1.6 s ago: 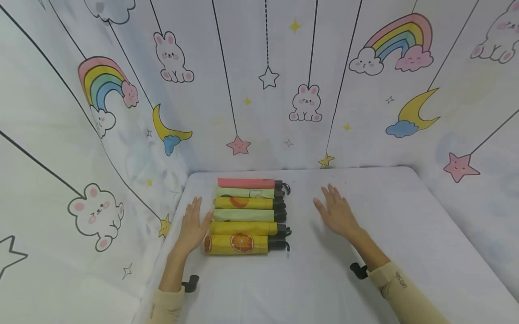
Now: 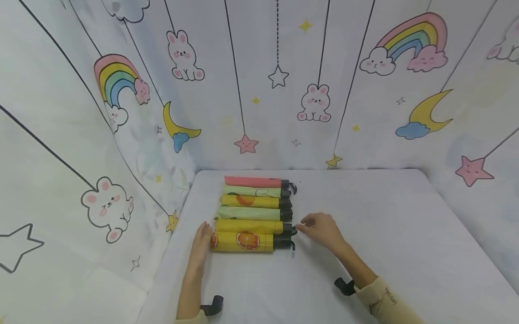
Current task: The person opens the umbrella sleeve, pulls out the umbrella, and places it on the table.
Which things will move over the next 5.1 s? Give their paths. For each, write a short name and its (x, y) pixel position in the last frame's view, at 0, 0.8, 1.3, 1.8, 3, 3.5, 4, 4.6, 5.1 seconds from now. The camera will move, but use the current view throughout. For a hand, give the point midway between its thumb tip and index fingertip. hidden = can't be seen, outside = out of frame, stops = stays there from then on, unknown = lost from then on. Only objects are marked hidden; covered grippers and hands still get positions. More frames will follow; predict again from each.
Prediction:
left hand: (208, 225) (209, 231) (211, 232) (210, 233) (207, 234) stops
right hand: (300, 226) (290, 241) (289, 243) (288, 242) (284, 237) (284, 236) (286, 234) (289, 233) (292, 232)

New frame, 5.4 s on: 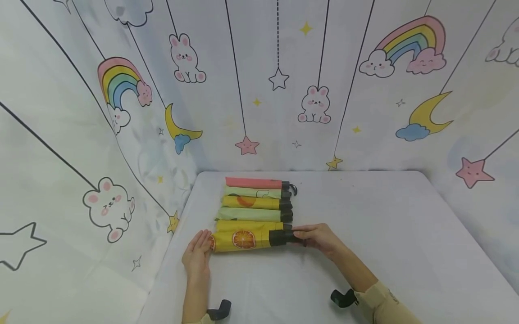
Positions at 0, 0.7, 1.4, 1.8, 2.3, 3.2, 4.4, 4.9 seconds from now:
black folded umbrella with yellow tip: (283, 237) (286, 237) (288, 238) (290, 238) (291, 239) (296, 241) (301, 243) (304, 245)
right hand: (295, 233) (301, 235) (305, 235) (308, 235) (311, 235) (321, 237) (333, 240) (339, 241)

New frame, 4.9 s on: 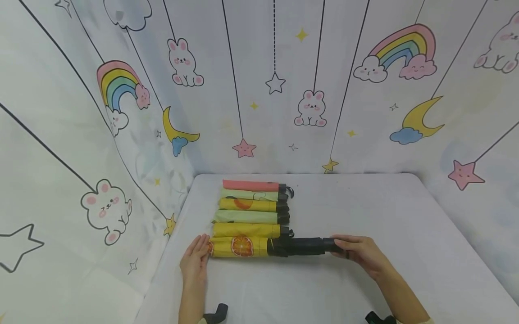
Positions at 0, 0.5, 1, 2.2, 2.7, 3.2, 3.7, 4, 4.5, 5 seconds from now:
black folded umbrella with yellow tip: (301, 247) (306, 247) (313, 247) (323, 253) (327, 254) (328, 255) (329, 259) stops
right hand: (335, 243) (342, 244) (350, 245) (364, 251) (366, 252) (367, 254) (368, 256) (368, 256) (371, 245) (356, 236)

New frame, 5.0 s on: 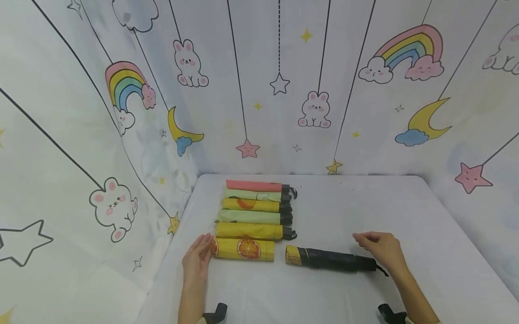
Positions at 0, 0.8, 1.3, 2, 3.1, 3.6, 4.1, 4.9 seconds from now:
left hand: (206, 239) (207, 229) (212, 228) stops
right hand: (359, 238) (333, 229) (318, 228) (298, 228) (290, 233) (287, 229) (285, 226) (288, 225)

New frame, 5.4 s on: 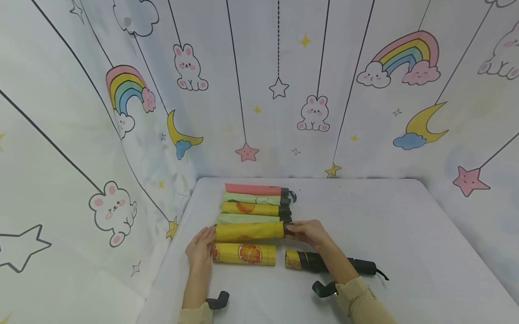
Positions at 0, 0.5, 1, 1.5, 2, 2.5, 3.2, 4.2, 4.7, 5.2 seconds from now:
black folded umbrella: (288, 229) (290, 228) (290, 227) (290, 227) (291, 228) (293, 227) (293, 228) (295, 229) stops
right hand: (289, 227) (293, 226) (292, 226) (293, 226) (294, 226) (295, 226) (296, 226) (306, 226) (309, 225) (314, 225)

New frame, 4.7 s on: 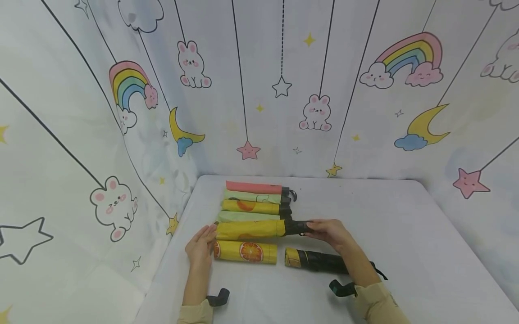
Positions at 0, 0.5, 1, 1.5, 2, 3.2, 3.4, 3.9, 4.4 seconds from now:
black folded umbrella: (297, 228) (299, 227) (301, 228) (302, 228) (304, 227) (309, 229) stops
right hand: (309, 224) (314, 224) (317, 224) (319, 225) (323, 224) (332, 225) (334, 225) (337, 226) (341, 226)

